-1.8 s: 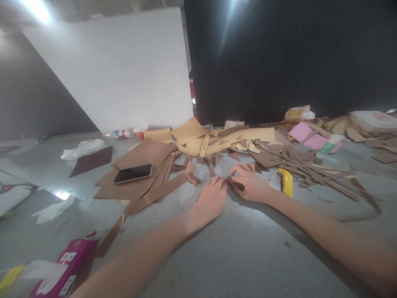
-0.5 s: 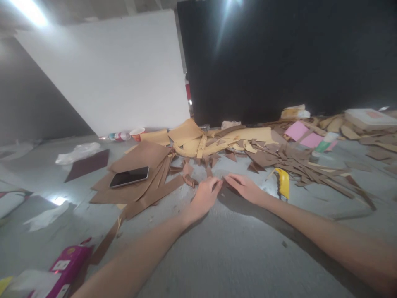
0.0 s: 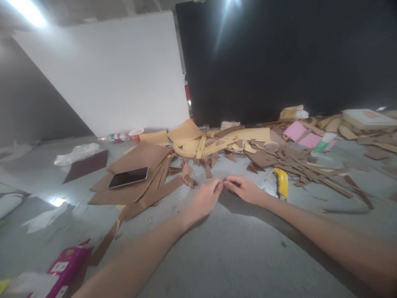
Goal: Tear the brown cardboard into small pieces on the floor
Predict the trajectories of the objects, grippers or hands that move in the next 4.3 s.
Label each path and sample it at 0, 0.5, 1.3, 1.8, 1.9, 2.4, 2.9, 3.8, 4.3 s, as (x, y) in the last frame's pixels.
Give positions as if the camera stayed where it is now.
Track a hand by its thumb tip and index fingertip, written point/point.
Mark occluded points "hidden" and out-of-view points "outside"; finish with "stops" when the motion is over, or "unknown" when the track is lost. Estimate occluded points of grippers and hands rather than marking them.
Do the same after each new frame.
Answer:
left hand: (222, 183)/(221, 193) (223, 185)/(221, 195) (220, 180)/(220, 189) (220, 180)/(221, 188) (221, 179)/(221, 186) (219, 175)/(220, 179) (218, 176)/(220, 181) (223, 179)/(222, 187) (223, 179)/(224, 190)
right hand: (224, 183)/(231, 192) (225, 180)/(233, 190) (224, 182)/(230, 189) (226, 181)/(224, 183) (227, 181)/(223, 183) (227, 182)/(219, 184) (233, 176)/(228, 180) (224, 182)/(229, 189) (225, 182)/(230, 192)

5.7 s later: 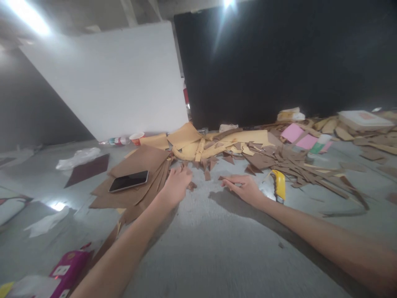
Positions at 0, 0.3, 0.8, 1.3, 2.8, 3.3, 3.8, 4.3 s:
brown cardboard strip: (191, 185) (206, 177) (213, 180) (215, 182) (215, 183) (215, 183) stops
left hand: (184, 184)/(190, 184) (205, 183)/(206, 184) (212, 182)/(216, 182) (217, 186)/(220, 181) (217, 187)/(219, 183) (217, 186)/(220, 183) (216, 186)/(217, 181) (212, 183)/(216, 175)
right hand: (225, 181)/(224, 189) (227, 179)/(223, 183) (228, 179)/(232, 186) (227, 180)/(231, 187) (225, 184)/(221, 185) (226, 183)/(222, 185) (225, 185)/(221, 187) (227, 178)/(223, 174)

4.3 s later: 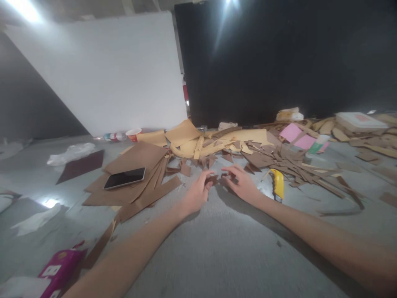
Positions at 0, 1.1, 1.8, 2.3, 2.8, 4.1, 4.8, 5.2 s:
brown cardboard strip: (212, 179) (216, 185) (215, 187) (215, 186) (216, 187) (210, 180) stops
left hand: (210, 182)/(214, 173) (214, 183)/(217, 181) (215, 188)/(220, 187) (213, 186)/(217, 185) (213, 187)/(216, 185) (216, 183)/(216, 175) (216, 185)/(216, 178) (215, 186)/(214, 180)
right hand: (225, 177)/(221, 172) (222, 185)/(223, 186) (222, 184)/(221, 191) (220, 182)/(220, 186) (219, 189)/(218, 191) (222, 180)/(221, 176) (221, 182)/(223, 182) (225, 181)/(223, 181)

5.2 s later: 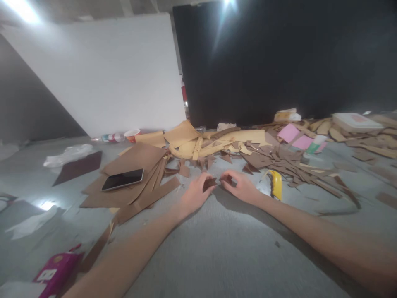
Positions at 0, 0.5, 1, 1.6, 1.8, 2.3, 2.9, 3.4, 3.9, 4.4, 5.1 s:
left hand: (214, 187)/(213, 181) (214, 187)/(215, 181) (213, 187)/(214, 184) (215, 191)/(215, 184) (214, 191)/(215, 181) (215, 190)/(216, 179) (216, 189)/(214, 185) (215, 189)/(215, 180) (216, 189)/(215, 185) (215, 189)/(215, 185) (217, 193)/(217, 189)

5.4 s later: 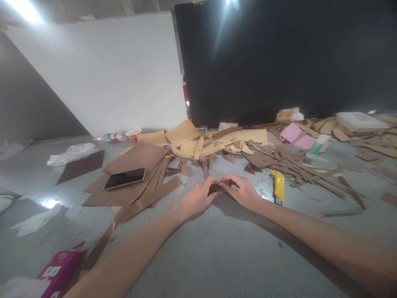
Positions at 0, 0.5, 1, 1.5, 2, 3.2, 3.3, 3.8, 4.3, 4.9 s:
brown cardboard strip: (215, 188) (211, 181) (212, 183) (212, 185) (213, 185) (213, 185) (213, 185) (214, 185) (211, 177) (214, 178)
left hand: (218, 193)/(219, 186) (215, 185)/(213, 180) (216, 187)/(215, 180) (216, 187)/(212, 185) (215, 189)/(214, 187) (214, 189)/(215, 187) (214, 189)/(215, 187) (214, 189)/(214, 186) (212, 181)/(213, 181) (210, 180)/(213, 178)
right hand: (221, 184)/(223, 187) (223, 183)/(221, 180) (222, 185)/(219, 188) (222, 185)/(220, 188) (219, 185)/(218, 188) (217, 185)/(216, 188) (217, 185)/(216, 188) (217, 184)/(217, 187) (227, 175)/(223, 180) (222, 181)/(218, 181)

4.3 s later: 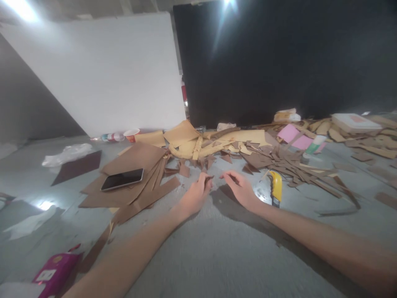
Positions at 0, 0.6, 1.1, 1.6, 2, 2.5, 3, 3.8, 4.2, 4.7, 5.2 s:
brown cardboard strip: (209, 178) (213, 179) (215, 183) (214, 184) (214, 184) (214, 185) (213, 185) stops
right hand: (225, 176)/(221, 181) (220, 182)/(216, 181) (218, 183)/(217, 190) (217, 183)/(219, 186) (218, 184)/(215, 185) (218, 185)/(216, 187) (216, 185)/(217, 191) (216, 186)/(218, 191) (215, 186)/(218, 191) (217, 183)/(221, 188) (219, 179)/(219, 181)

